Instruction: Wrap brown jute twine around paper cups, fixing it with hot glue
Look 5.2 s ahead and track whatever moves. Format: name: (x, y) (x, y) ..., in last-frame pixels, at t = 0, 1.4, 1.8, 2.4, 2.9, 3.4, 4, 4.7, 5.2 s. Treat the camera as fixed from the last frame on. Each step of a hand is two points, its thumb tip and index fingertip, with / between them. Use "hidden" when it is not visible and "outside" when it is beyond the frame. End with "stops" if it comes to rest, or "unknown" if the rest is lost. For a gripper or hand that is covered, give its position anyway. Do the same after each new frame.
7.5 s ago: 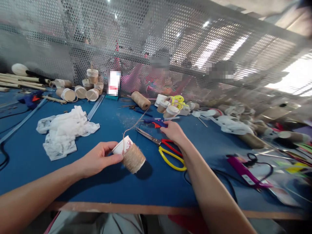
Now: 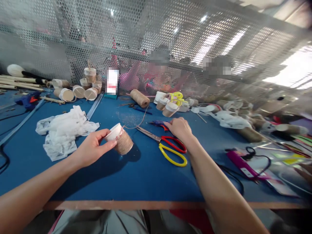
twine-wrapped paper cup: (120, 139) (117, 151) (117, 151) (117, 162) (119, 152) (117, 143) (118, 145) stops
left hand: (117, 141)/(116, 143) (115, 149)/(114, 149) (113, 150)/(112, 149) (113, 158)/(116, 155) (117, 153)/(121, 133) (123, 150)/(123, 139) (119, 142)/(122, 139) (118, 143)/(122, 139) (118, 146)/(122, 140)
right hand: (160, 118)/(158, 121) (128, 143)/(130, 149) (128, 143)/(126, 138) (127, 154)/(126, 152) (129, 150)/(131, 149) (128, 146)/(126, 139) (127, 146)/(126, 145) stops

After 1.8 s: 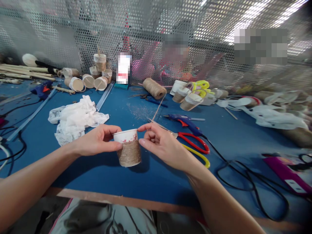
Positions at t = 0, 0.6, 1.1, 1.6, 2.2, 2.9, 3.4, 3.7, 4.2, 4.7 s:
twine-wrapped paper cup: (128, 148) (127, 159) (130, 149) (128, 138) (129, 140) (128, 141) (129, 141) (129, 141) (128, 142) (123, 136)
strand of brown jute twine: (155, 116) (155, 118) (157, 115) (156, 112) (156, 113) (155, 114) (156, 114) (156, 113) (157, 114) (155, 109)
left hand: (124, 146)/(123, 145) (123, 155)/(127, 152) (128, 150)/(133, 128) (135, 147)/(135, 133) (130, 138)/(133, 133) (130, 139)/(133, 134) (129, 141)/(133, 135) (134, 144)/(135, 136) (135, 143)/(135, 136) (127, 134)/(129, 132)
right hand: (140, 139)/(139, 133) (139, 152)/(138, 149) (142, 148)/(144, 146) (141, 142)/(138, 135) (139, 142)/(138, 141) (139, 143)/(138, 142) (139, 144)/(139, 142) (140, 145)/(139, 144) (140, 146)/(135, 139) (178, 118)/(176, 122)

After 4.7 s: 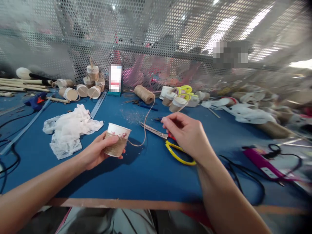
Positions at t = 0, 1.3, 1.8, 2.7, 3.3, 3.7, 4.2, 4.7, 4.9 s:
twine-wrapped paper cup: (117, 140) (92, 118) (114, 135) (115, 136) (114, 136) (114, 135) stops
large scissors with red and yellow handles: (169, 139) (178, 158) (168, 131) (146, 142) (147, 144) (148, 144) stops
left hand: (119, 138)/(121, 136) (94, 113)/(98, 112) (117, 134)/(119, 130) (121, 140)/(119, 132) (121, 139)/(118, 132) (121, 138)/(117, 132) (121, 137)/(117, 132) (120, 138)/(114, 129) (120, 138)/(113, 128)
right hand: (163, 120)/(162, 124) (181, 168)/(173, 156) (157, 151)/(157, 123) (137, 155)/(143, 140) (138, 151)/(143, 141) (138, 151)/(144, 142) (138, 152)/(144, 143) stops

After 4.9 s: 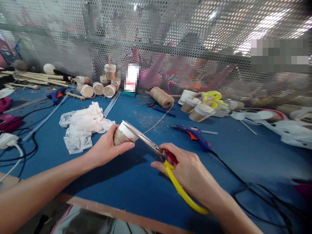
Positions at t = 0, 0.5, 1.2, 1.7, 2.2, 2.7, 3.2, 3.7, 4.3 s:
left hand: (132, 143)/(125, 130) (124, 132)/(130, 138) (132, 140)/(130, 138) (133, 139)/(129, 135) (128, 134)/(126, 132) (128, 136)/(130, 138) (131, 140)/(130, 138) (132, 140)/(129, 137) (124, 130)/(128, 132)
right hand: (151, 162)/(159, 155) (153, 162)/(161, 152) (151, 162)/(159, 153) (152, 161)/(160, 155) (153, 160)/(162, 155) (150, 167)/(157, 149) (150, 164)/(157, 153) (152, 164)/(158, 154) (152, 163)/(159, 155)

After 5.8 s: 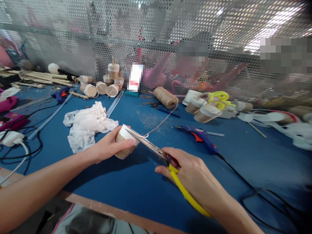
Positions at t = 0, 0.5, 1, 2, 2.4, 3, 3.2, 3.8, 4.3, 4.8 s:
left hand: (135, 141)/(134, 133) (135, 140)/(132, 131) (130, 134)/(131, 134) (137, 142)/(133, 128) (133, 140)/(132, 127) (136, 145)/(136, 135) (136, 144)/(135, 132) (136, 143)/(134, 131) (136, 144)/(134, 131) (138, 149)/(133, 131)
right hand: (154, 165)/(160, 156) (156, 165)/(162, 158) (154, 172)/(161, 155) (154, 168)/(161, 158) (155, 166)/(162, 159) (152, 173)/(160, 157) (152, 171)/(159, 156) (154, 167)/(161, 159) (155, 170)/(161, 158) (152, 171)/(160, 157)

